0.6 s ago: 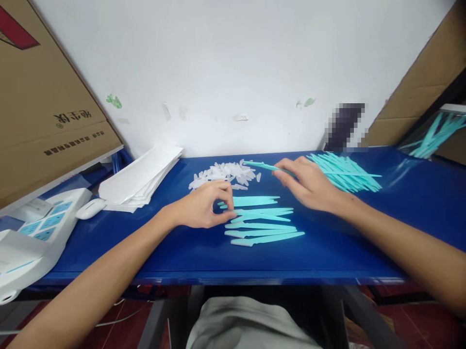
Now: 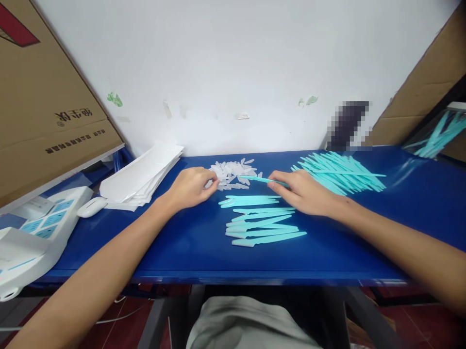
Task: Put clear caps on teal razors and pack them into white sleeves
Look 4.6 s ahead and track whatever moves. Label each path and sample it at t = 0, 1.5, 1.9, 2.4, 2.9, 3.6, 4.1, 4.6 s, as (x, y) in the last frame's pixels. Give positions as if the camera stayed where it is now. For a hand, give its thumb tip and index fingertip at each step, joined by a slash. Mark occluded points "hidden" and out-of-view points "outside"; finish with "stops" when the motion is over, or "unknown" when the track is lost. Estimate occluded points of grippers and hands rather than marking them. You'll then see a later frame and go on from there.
teal razor: (265, 180) (259, 184) (260, 184) (261, 186) (259, 196) (256, 222) stops
clear plastic cap: (217, 180) (236, 183) (242, 185) (244, 187) (246, 196) (236, 224) stops
left hand: (218, 184)/(216, 188) (237, 188)/(237, 179) (239, 189)/(240, 183) (240, 194)/(243, 189) (246, 198)/(250, 194) (217, 171)/(205, 180) (220, 173)/(212, 181) (204, 165)/(199, 176)
right hand: (269, 184)/(270, 191) (269, 186)/(264, 191) (271, 185)/(265, 191) (270, 187)/(265, 191) (262, 196)/(254, 199) (269, 224)/(267, 228) (267, 215)/(264, 211) (266, 211)/(271, 213)

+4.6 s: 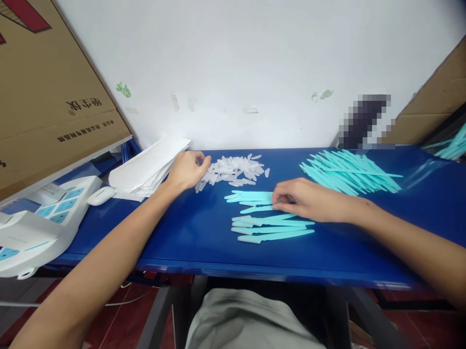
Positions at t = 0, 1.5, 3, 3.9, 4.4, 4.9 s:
left hand: (210, 158)/(205, 169) (220, 182)/(220, 177) (227, 178)/(229, 176) (233, 180)/(240, 175) (239, 183)/(244, 172) (233, 182)/(248, 184)

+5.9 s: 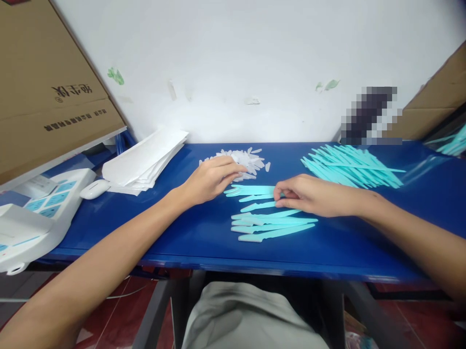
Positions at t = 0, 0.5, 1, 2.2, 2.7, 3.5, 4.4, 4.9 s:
teal razor: (261, 197) (261, 195) (266, 199) (275, 161) (275, 159) (296, 160) (292, 169) (290, 171)
teal razor: (262, 205) (262, 197) (266, 201) (273, 168) (273, 169) (282, 163) (278, 171) (277, 176)
right hand: (274, 205)/(279, 206) (273, 197)/(274, 199) (281, 197)/(280, 198) (278, 175)/(275, 180) (275, 175)/(273, 180) (282, 200)/(276, 185) (278, 210)/(277, 196) (278, 214)/(276, 202)

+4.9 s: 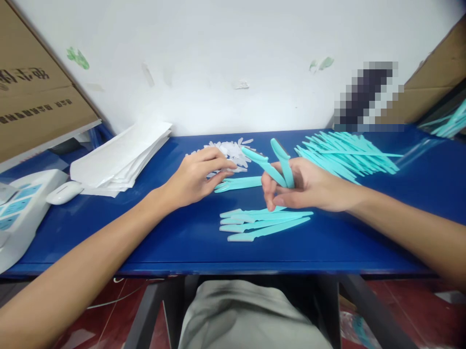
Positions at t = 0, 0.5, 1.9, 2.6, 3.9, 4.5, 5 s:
teal razor: (282, 161) (282, 165) (269, 163) (256, 155) (259, 149) (250, 159) (261, 155)
teal razor: (268, 168) (267, 170) (262, 165) (257, 159) (261, 153) (253, 165) (261, 159)
clear plastic cap: hidden hidden hidden (234, 182) (240, 160) (247, 169) (234, 182)
left hand: (229, 172)/(237, 170) (230, 169)/(227, 172) (227, 168)/(228, 169) (237, 186)/(237, 187) (245, 160)/(230, 153) (255, 175)/(252, 177) (233, 184)/(234, 187)
right hand: (269, 212)/(268, 197) (268, 212)/(268, 201) (267, 187)/(260, 187) (264, 168)/(269, 180) (254, 170)/(250, 171) (249, 183)/(245, 183) (271, 163)/(261, 167)

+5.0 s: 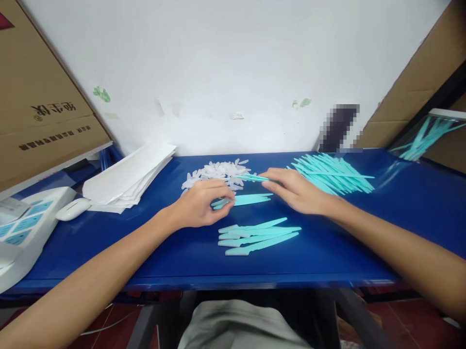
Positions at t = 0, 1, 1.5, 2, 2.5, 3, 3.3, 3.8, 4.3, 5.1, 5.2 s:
teal razor: (255, 176) (258, 198) (259, 204) (252, 208) (253, 207) (250, 197) (250, 197) (246, 201) (246, 201) (253, 200) (254, 201)
teal razor: (255, 179) (258, 200) (259, 207) (254, 210) (251, 210) (250, 201) (249, 200) (245, 207) (246, 206) (252, 203) (253, 204)
clear plastic cap: (232, 200) (238, 212) (238, 212) (239, 211) (243, 210) (238, 197) (243, 197) hidden hidden (244, 199) (243, 201)
left hand: (231, 202)/(232, 204) (237, 218)/(238, 213) (237, 217)/(238, 215) (239, 218)/(241, 214) (245, 217)/(249, 203) (243, 201)/(247, 192) (241, 190)/(245, 184) (237, 186)/(238, 204) (243, 189)/(234, 202) (239, 203)/(234, 206) (235, 205)/(230, 203)
right hand: (263, 183)/(256, 187) (272, 198)/(266, 201) (272, 207)/(256, 207) (268, 208)/(251, 211) (263, 209)/(247, 210) (259, 201)/(247, 201) (257, 203)/(248, 206) (250, 212)/(243, 217) (248, 210)/(241, 217) (255, 210)/(249, 214) (254, 212)/(252, 215)

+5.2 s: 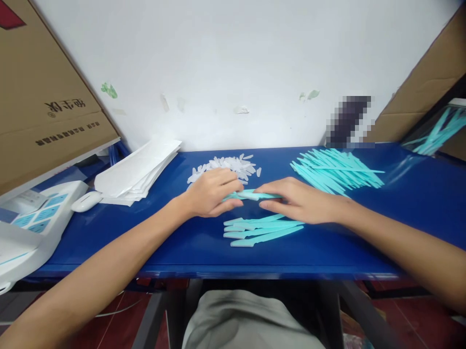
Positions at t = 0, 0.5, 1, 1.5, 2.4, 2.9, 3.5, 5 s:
teal razor: (259, 195) (255, 209) stops
teal razor: (258, 198) (256, 214) stops
teal razor: hidden (246, 198) (246, 198) (246, 198) (255, 200) (254, 193) (257, 181) (264, 172)
clear plastic cap: (248, 195) (237, 214) (236, 210) stops
clear plastic cap: hidden hidden hidden hidden (231, 184) (219, 189) (218, 192) (244, 189)
left hand: (241, 198)/(235, 196) (215, 181)/(214, 181) (217, 186)/(220, 186) (219, 188)/(220, 189) (222, 187)/(233, 185) (217, 191)/(218, 192) (218, 194)/(218, 193) (245, 185)/(244, 185)
right hand: (259, 206)/(256, 209) (255, 216)/(255, 212) (262, 197)/(258, 194) (260, 198)/(257, 199) (267, 199)/(266, 199) (269, 190)/(269, 192) (270, 182)/(264, 181) (256, 181)/(257, 187)

